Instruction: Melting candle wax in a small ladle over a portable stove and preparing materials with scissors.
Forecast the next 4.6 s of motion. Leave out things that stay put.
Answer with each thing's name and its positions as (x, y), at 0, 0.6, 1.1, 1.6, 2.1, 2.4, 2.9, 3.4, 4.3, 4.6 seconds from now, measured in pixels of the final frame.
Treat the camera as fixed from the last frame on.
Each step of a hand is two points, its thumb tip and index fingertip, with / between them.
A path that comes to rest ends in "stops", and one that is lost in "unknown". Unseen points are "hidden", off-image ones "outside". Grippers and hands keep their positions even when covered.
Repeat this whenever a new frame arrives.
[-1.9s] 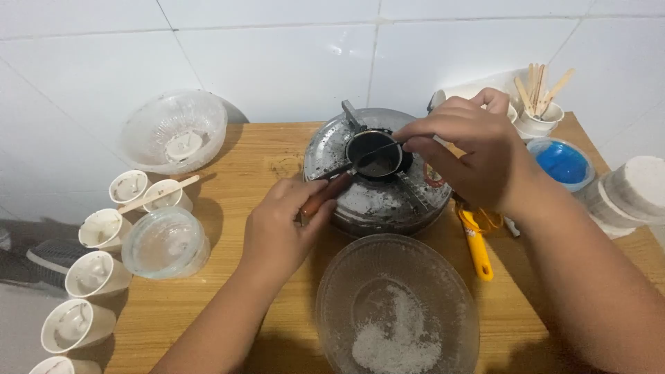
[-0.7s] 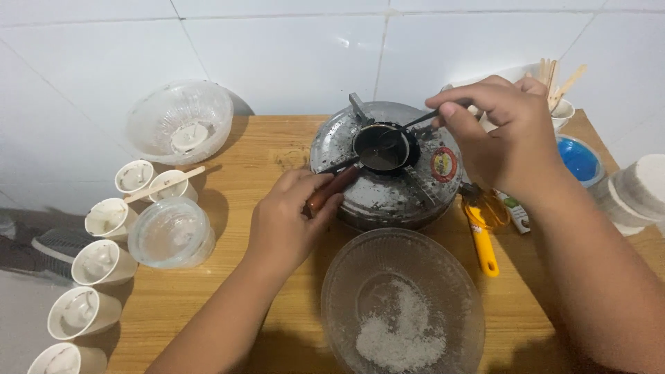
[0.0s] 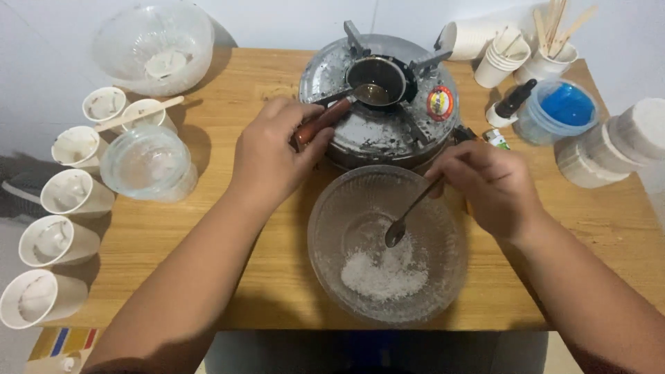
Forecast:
long thin metal spoon: (419, 201) (423, 201) (432, 206) (437, 192) (441, 205) (441, 206) (422, 217) (421, 213) (452, 133) (459, 84)
clear ribbed plastic bowl of wax granules: (388, 244) (388, 244) (388, 244) (414, 230) (425, 243) (418, 239) (401, 239) stops
right hand: (443, 162)/(430, 177) (457, 173)/(436, 180) (440, 169)/(429, 194) (461, 160)/(444, 187) (438, 169)/(418, 171) (437, 176)/(425, 179) (430, 197)/(421, 203) (434, 181)/(424, 192) (474, 65)/(446, 103) (484, 3)/(458, 52)

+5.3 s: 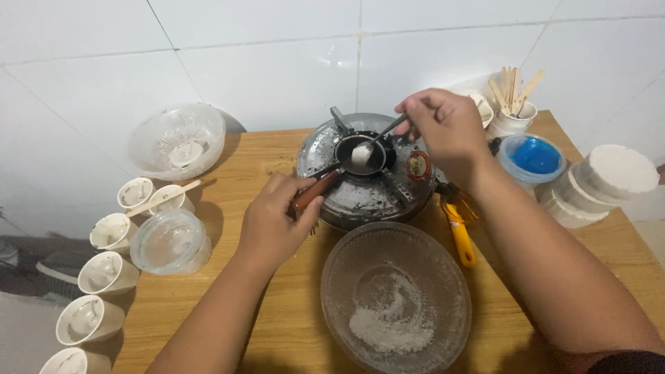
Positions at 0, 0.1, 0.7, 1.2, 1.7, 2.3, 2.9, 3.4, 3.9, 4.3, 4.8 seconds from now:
long thin metal spoon: (391, 128) (388, 127) (387, 146) (379, 154) (388, 152) (388, 145) (386, 143) (388, 152) (384, 151) (389, 146) (389, 144)
left hand: (320, 201)/(313, 184) (318, 201)/(313, 185) (317, 200)/(313, 184) (317, 196)/(310, 184) (318, 200)/(300, 206) (304, 191)/(308, 219) (308, 192)/(316, 218) (305, 187)/(314, 214) (307, 186)/(319, 212) (305, 184)/(320, 207) (307, 191)/(319, 207)
right hand: (411, 99)/(398, 113) (402, 108)/(391, 117) (394, 145)/(399, 141) (384, 156)/(388, 148) (401, 152)/(409, 148) (396, 137)/(402, 140) (393, 132)/(402, 138) (403, 145)/(403, 164) (390, 148)/(382, 148) (397, 129)/(391, 136) (395, 130)/(389, 136)

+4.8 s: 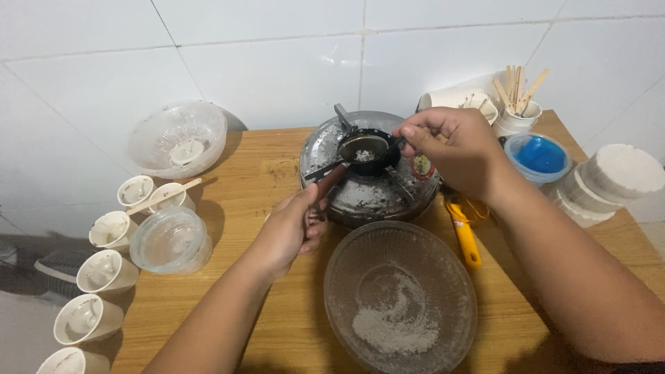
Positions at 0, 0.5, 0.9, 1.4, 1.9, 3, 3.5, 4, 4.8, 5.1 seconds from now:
right hand: (402, 129)/(396, 135) (411, 125)/(405, 128) (420, 135)/(413, 131) (422, 146)/(415, 147) (406, 140)/(400, 143) (411, 126)/(404, 126) (420, 131)/(407, 131) (417, 127)/(411, 132) (416, 123)/(407, 134) (412, 131)/(405, 132)

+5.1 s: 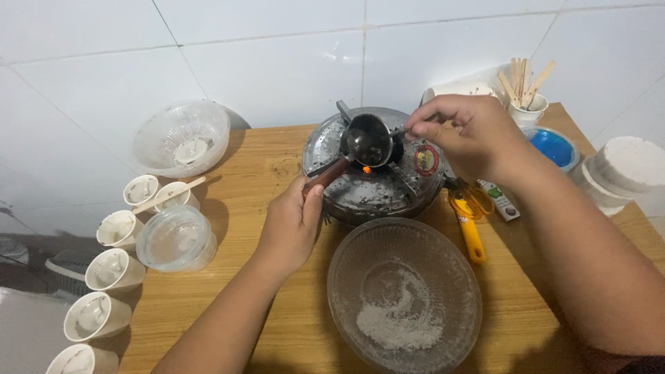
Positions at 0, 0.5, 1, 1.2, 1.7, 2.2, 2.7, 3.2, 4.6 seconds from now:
long thin metal spoon: (399, 132) (397, 144) (397, 130) (400, 131) (399, 141) (403, 142) (403, 148) (412, 140) (400, 142)
right hand: (414, 125)/(407, 126) (405, 131)/(399, 141) (413, 130)/(409, 131) (411, 135)/(410, 134) (411, 140)/(408, 138) (414, 136)/(406, 134) (411, 145)/(403, 139) (428, 145)/(414, 131) (417, 151)/(436, 151)

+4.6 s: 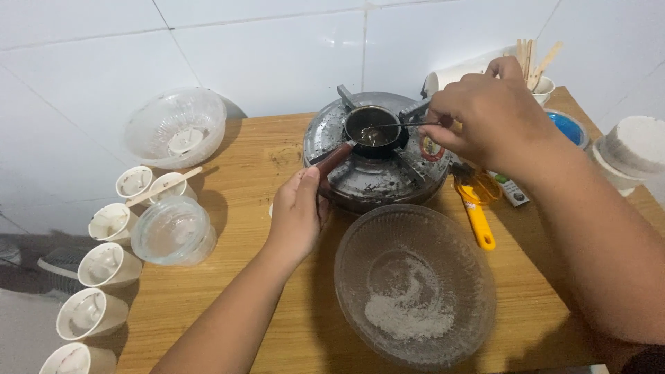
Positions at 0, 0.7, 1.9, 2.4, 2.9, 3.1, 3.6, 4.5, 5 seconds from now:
long thin metal spoon: (407, 125) (408, 122) (410, 119) (409, 122) (413, 114) (412, 118) (414, 101) (410, 107) (413, 101)
right hand: (425, 133)/(445, 133) (426, 128)/(444, 130) (430, 123)/(448, 124) (426, 126)/(441, 129) (437, 111)/(456, 121) (435, 117)/(450, 122) (434, 102)/(456, 111) (431, 105)/(444, 114) (432, 100)/(445, 113)

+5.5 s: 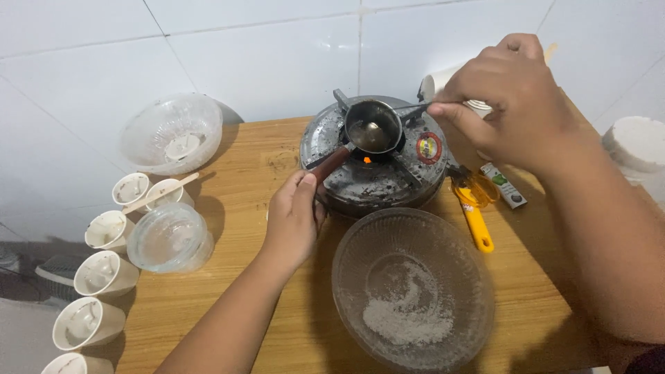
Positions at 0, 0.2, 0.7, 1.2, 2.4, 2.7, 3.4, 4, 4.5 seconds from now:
long thin metal spoon: (412, 107) (406, 111) (405, 107) (412, 116) (412, 109) (414, 117) (406, 94) (409, 121) (405, 97)
right hand: (430, 107)/(445, 111) (419, 110)/(445, 119) (428, 100)/(453, 115) (428, 107)/(451, 121) (432, 98)/(452, 110) (439, 106)/(435, 131) (428, 84)/(430, 94) (423, 100)/(427, 132) (426, 90)/(428, 92)

